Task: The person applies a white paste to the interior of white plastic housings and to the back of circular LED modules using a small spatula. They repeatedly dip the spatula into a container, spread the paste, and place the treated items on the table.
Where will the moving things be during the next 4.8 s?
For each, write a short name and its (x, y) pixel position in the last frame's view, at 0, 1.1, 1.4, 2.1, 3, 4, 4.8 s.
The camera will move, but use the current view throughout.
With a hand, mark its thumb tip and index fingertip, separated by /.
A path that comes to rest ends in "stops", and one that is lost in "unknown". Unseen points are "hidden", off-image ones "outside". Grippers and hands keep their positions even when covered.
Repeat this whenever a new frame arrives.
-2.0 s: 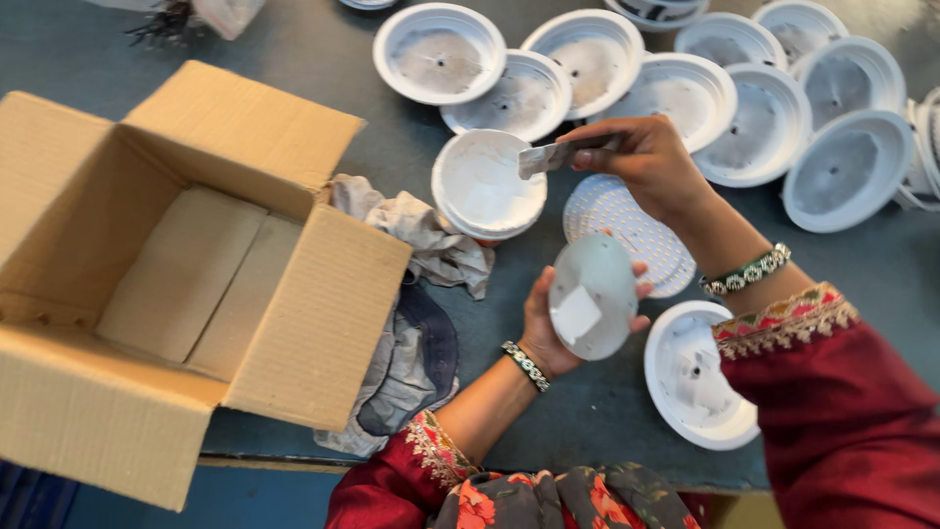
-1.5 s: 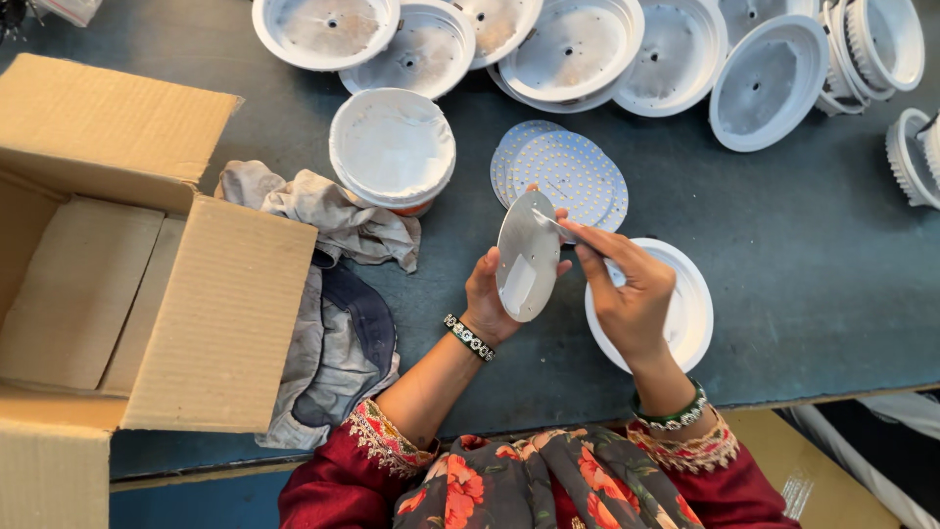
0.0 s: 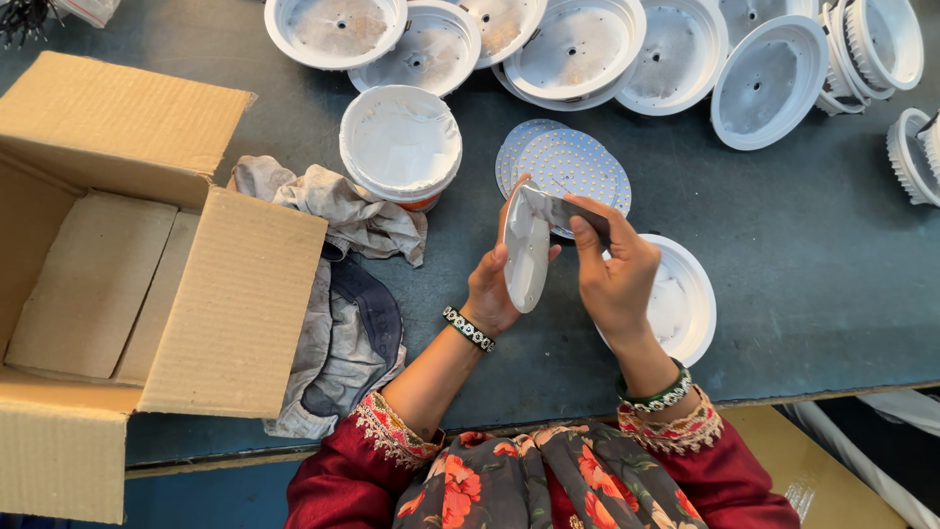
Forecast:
small metal spatula: (561, 213) (510, 271) (559, 244) (540, 239) (553, 251) (551, 278) (534, 281)
round LED module: (526, 247) (499, 234) (505, 246) (514, 255) (501, 247) stops
left hand: (495, 251)/(518, 181) (451, 215)/(508, 188) (449, 222)/(515, 181) (479, 237)/(526, 187) (456, 235)/(499, 180) (468, 237)/(514, 187) (460, 233)/(507, 185)
right hand: (575, 219)/(573, 200) (535, 290)/(516, 272) (590, 269)/(575, 245) (562, 272)/(549, 247) (585, 278)/(571, 255) (576, 304)/(561, 282) (565, 305)/(549, 287)

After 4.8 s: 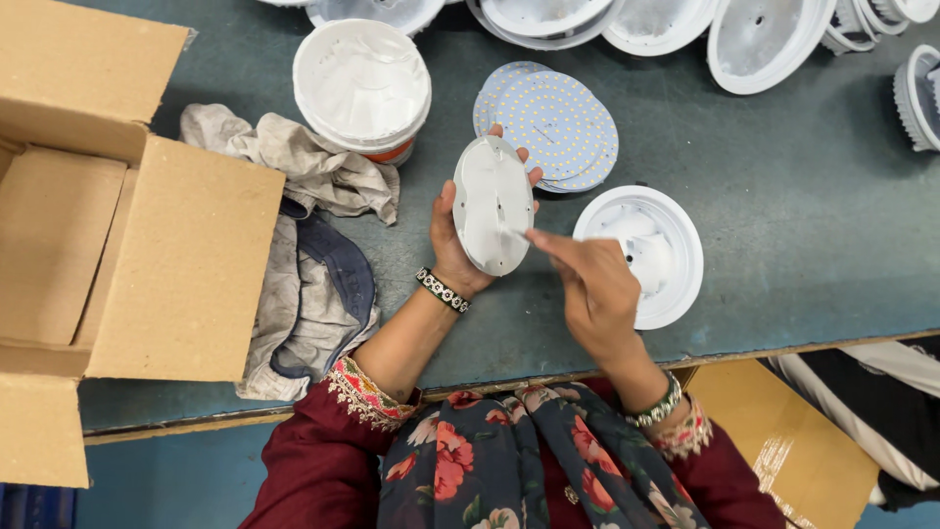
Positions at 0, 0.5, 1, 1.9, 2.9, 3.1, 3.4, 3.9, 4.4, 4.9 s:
small metal spatula: (523, 235) (556, 225) (602, 274) (846, 361) (846, 387) (809, 354) (835, 299) (882, 298) (928, 306) (930, 324)
round LED module: (492, 206) (489, 204) (502, 207) (668, 264) (932, 240) stops
white plastic housing: (639, 257) (639, 257) (639, 257) (650, 258) outside stops
white plastic housing: (770, 28) (770, 28) (770, 28) (770, 28) (697, 36) (654, 146) (587, 217) (531, 250) stops
stack of white housings: (921, 97) (921, 97) (921, 97) (921, 97) (921, 97) (921, 97) (921, 97) outside (905, 106) (747, 118)
left hand: (443, 185)/(496, 132) (431, 177)/(495, 130) (445, 183)/(503, 133) (621, 251)/(590, 192) (708, 110)/(706, 106) (682, 230)/(695, 217) (637, 310)/(660, 284) (939, 139)/outside (878, 143)/(875, 144) (706, 185)/(708, 183)
right hand: (557, 261)/(538, 242) (591, 252)/(568, 226) (630, 304)/(626, 284) (865, 384)/(866, 367) (862, 403)/(864, 387) (828, 371)/(824, 349) (856, 324)/(852, 299) (890, 314)/(900, 305) (938, 321)/outside (936, 335)/(934, 328)

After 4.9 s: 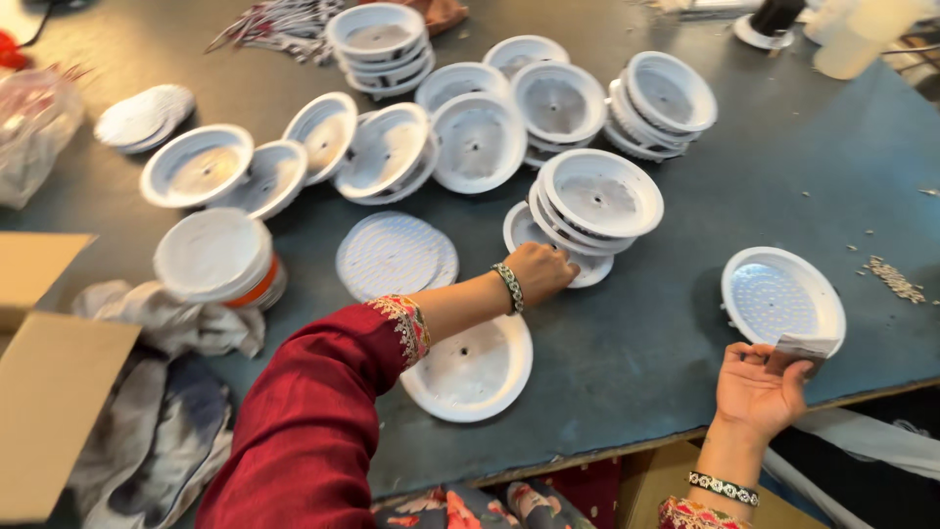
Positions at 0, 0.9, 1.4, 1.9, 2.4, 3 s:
small metal spatula: (799, 354) (528, 363) (503, 379) (412, 365) (423, 367) (415, 360)
white plastic housing: (466, 357) (470, 357) (501, 389) (515, 403) (516, 413) (513, 403)
stack of white housings: (586, 216) (529, 214) stops
left hand: (554, 273)/(557, 271) (416, 358)/(401, 342) (423, 349)/(436, 335) (418, 342)/(434, 336) stops
right hand: (806, 363)/(806, 357) (545, 373)/(543, 356) (515, 379)/(512, 367) (436, 376)/(415, 365) (436, 399)/(418, 386) (436, 372)/(415, 360)

